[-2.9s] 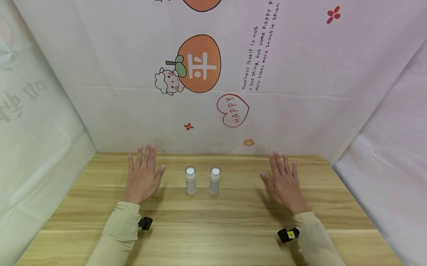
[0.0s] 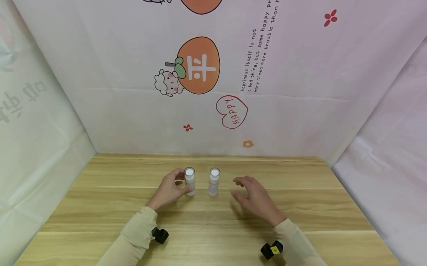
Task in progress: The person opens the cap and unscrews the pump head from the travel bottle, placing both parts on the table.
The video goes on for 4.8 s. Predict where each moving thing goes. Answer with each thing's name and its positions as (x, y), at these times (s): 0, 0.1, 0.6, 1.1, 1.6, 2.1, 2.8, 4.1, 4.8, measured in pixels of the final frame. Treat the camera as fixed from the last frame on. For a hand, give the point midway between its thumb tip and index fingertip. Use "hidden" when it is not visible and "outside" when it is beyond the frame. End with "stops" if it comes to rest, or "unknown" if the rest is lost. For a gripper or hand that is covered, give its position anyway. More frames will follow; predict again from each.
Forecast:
clear travel bottle: (190, 188) (190, 188) (194, 192) (200, 197) (205, 198) stops
clear plastic cap: (189, 173) (190, 173) (194, 176) (206, 183) (217, 189) (223, 193) stops
white pump head: (189, 176) (190, 176) (194, 179) (204, 186) (214, 191) (220, 194) stops
left hand: (195, 181) (196, 181) (201, 186) (209, 192) (216, 198) (219, 200) stops
right hand: (237, 187) (236, 187) (235, 188) (232, 189) (229, 191) (227, 194) stops

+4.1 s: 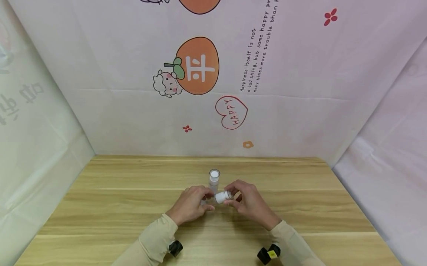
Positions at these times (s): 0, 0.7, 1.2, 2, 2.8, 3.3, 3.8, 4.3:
clear plastic cap: (227, 196) (226, 196) (226, 195) (227, 195) (230, 193) (236, 191) (245, 189) (257, 188)
right hand: (229, 197) (227, 197) (227, 195) (227, 196) (230, 194) (237, 192) (245, 190) (257, 187)

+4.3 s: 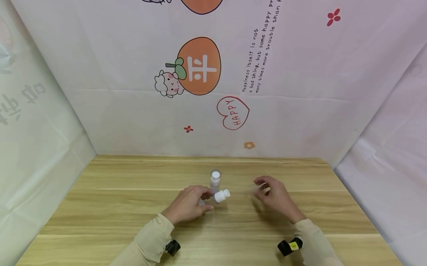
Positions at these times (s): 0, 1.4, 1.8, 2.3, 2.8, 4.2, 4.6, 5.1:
clear plastic cap: (258, 189) (286, 190) (286, 189) (287, 190) hidden (287, 191) stops
right hand: (259, 188) (285, 189) (287, 187) (287, 186) (278, 186) (231, 197) (229, 198) (228, 199)

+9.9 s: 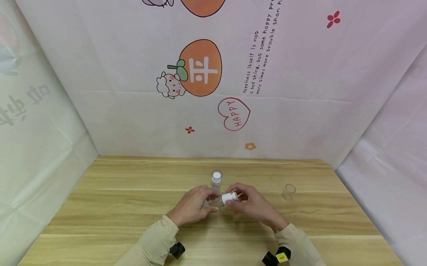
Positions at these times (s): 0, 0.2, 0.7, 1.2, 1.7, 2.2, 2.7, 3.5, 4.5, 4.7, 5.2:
white pump head: (229, 197) (229, 198) (231, 198) (231, 199) (230, 198) (230, 197) (230, 199) (238, 196) stops
right hand: (230, 200) (230, 200) (233, 201) (231, 199) (233, 200) (233, 200) (231, 199) (239, 198) (242, 195) stops

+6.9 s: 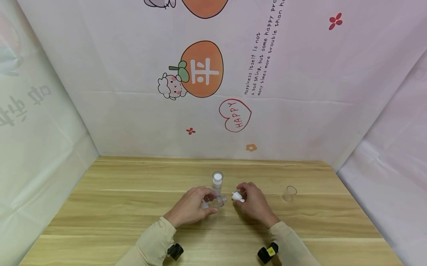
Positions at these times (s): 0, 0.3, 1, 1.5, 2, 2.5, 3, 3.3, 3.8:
clear travel bottle: (213, 203) (214, 203) (211, 203) (201, 199) (181, 190) (161, 188) (148, 189) (143, 190) (139, 191)
left hand: (221, 205) (221, 204) (219, 204) (209, 200) (189, 190) (167, 186) (151, 186) (147, 188) (143, 189)

